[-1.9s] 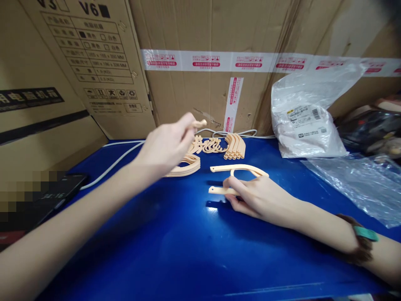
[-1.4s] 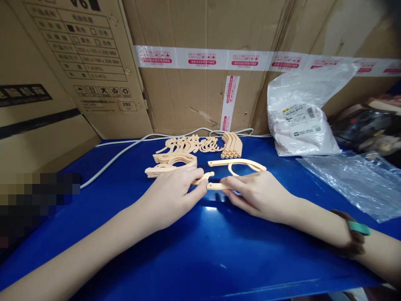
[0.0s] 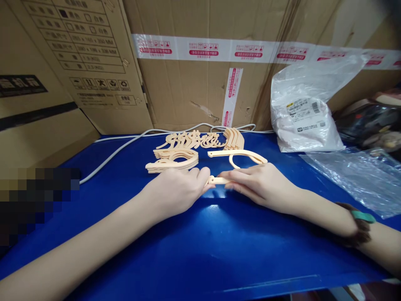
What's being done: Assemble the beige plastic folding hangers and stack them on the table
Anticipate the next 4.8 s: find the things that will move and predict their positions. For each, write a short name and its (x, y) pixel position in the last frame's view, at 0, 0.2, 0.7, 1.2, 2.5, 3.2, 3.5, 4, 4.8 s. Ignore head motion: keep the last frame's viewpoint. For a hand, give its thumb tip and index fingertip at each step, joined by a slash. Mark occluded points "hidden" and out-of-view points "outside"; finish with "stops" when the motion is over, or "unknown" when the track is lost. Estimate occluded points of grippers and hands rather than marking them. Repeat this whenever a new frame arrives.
small beige hanger clip: (207, 181) (208, 185) (207, 184) (204, 186) (205, 192) (209, 196) (208, 193) (207, 188) (198, 180)
left hand: (212, 183)/(196, 186) (213, 183)/(196, 185) (212, 186)/(198, 189) (207, 186)/(197, 190) (208, 191)/(197, 195) (210, 197)/(199, 200) (209, 193)/(200, 198) (206, 190)/(200, 195) (209, 186)/(200, 191)
right hand: (228, 187)/(221, 180) (229, 187)/(219, 182) (229, 190)/(218, 181) (228, 190)/(218, 181) (229, 193)/(216, 185) (229, 194)/(218, 188) (230, 192)/(219, 186) (229, 193)/(220, 186) (239, 166)/(235, 167)

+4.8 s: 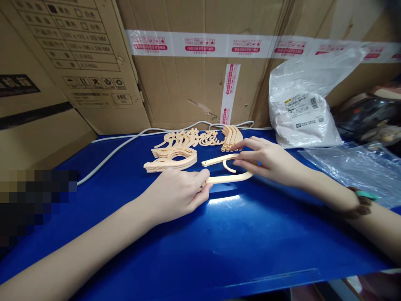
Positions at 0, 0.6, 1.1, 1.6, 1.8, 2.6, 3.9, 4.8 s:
beige folding hanger body: (232, 168) (236, 176) (235, 177) (234, 177) (234, 177) (231, 187) (207, 200) (197, 188)
small beige hanger clip: (196, 178) (190, 173) (223, 185) (223, 185) (226, 188) (215, 182) (215, 181) (209, 178)
left hand: (208, 184)/(199, 189) (201, 202)/(207, 206) (199, 190)/(212, 199) (213, 203)/(207, 200) (212, 200)/(207, 201) (209, 187)/(214, 188) (207, 187)/(208, 191) (202, 173)/(206, 174)
right hand: (237, 164)/(233, 165) (238, 165)/(231, 165) (237, 166)/(232, 163) (236, 168)/(231, 164) (236, 169)/(232, 165) (233, 187)/(232, 188) (227, 197)/(227, 188) (229, 197)/(226, 192)

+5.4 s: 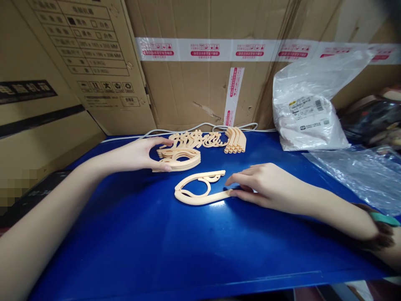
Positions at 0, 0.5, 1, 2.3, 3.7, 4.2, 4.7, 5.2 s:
beige folding hanger body: (199, 187) (200, 187) (200, 187) (200, 187) (210, 186) (210, 178) stops
small beige hanger clip: hidden hidden (171, 137) hidden (235, 166) (241, 173) (242, 176) (242, 177)
left hand: (174, 167)/(172, 142) (174, 168)/(173, 143) (171, 134)/(166, 137) unknown
right hand: (233, 193)/(227, 188) (233, 193)/(228, 189) (234, 191)/(229, 187) (235, 189)/(230, 185) (239, 170)/(234, 174) (238, 178)/(237, 182) (236, 181)/(236, 186) (238, 183)/(236, 184)

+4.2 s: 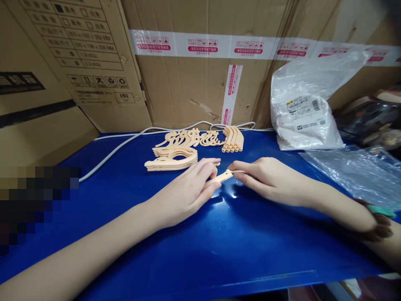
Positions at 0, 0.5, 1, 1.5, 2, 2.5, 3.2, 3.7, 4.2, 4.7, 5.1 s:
beige folding hanger body: (207, 178) (207, 180) (207, 181) (207, 182) (206, 183) (206, 185) (206, 186) (209, 190) (210, 188) (211, 193) (212, 192)
small beige hanger clip: (238, 172) (239, 176) (239, 177) (241, 180) (241, 183) (242, 186) (243, 190) (256, 201) (233, 175) (232, 198) (234, 201)
left hand: (219, 183)/(218, 184) (219, 187)/(225, 183) (219, 189)/(228, 182) (219, 189)/(229, 179) (220, 193)/(230, 187) (220, 195)/(227, 194) (220, 196)/(228, 196) (211, 191)/(220, 180) (211, 186)/(221, 175) (216, 182)/(220, 175) (217, 184)/(221, 171)
right hand: (235, 177)/(234, 182) (233, 180)/(233, 185) (235, 183)/(233, 184) (235, 184)/(238, 184) (233, 188)/(245, 188) (232, 191)/(247, 192) (233, 192)/(247, 193) (237, 235)/(258, 204) (234, 209)/(230, 177) (235, 236)/(231, 204) (234, 218)/(228, 211)

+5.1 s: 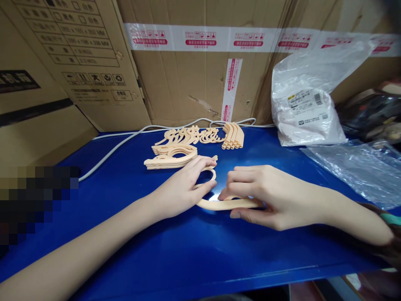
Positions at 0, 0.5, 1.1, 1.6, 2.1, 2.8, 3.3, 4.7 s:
beige folding hanger body: (212, 189) (212, 185) (215, 192) (231, 190) (225, 186) (218, 165) (218, 165) (173, 151)
small beige hanger clip: (234, 198) (233, 186) (228, 184) (223, 177) hidden hidden hidden hidden
left hand: (217, 181)/(221, 168) (218, 187)/(222, 165) (208, 183)/(223, 170) (212, 198)/(224, 167) (219, 201)/(221, 166) (215, 188)/(212, 148) (210, 189)/(212, 148) (170, 161)/(172, 137)
right hand: (235, 215)/(229, 208) (234, 200)/(225, 190) (237, 189)/(227, 184) (237, 178)/(234, 179) (234, 169)/(240, 174) (235, 160)/(238, 168) (234, 163)/(237, 170) (230, 184)/(217, 173)

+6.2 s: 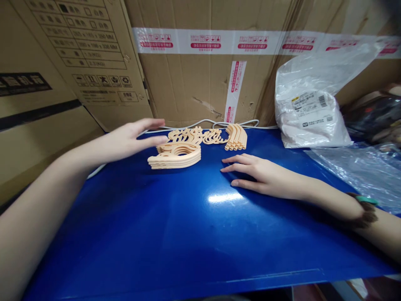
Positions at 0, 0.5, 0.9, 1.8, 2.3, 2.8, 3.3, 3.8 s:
beige hanger hook: hidden hidden (218, 138) (218, 138) (212, 137) (223, 134) (218, 178) (219, 177)
left hand: (169, 141)/(166, 124) (163, 129)/(163, 123) (212, 187)/(221, 174) (213, 189)/(220, 177) (213, 189)/(220, 177) (218, 186)/(224, 181) (224, 174)/(210, 193) (222, 174)/(208, 190)
right hand: (233, 185)/(221, 174) (233, 185)/(221, 173) (240, 182)/(230, 169) (227, 148)/(225, 147) (211, 140)/(214, 140) (227, 146)/(227, 147) (229, 200)/(228, 200) (229, 185)/(232, 180)

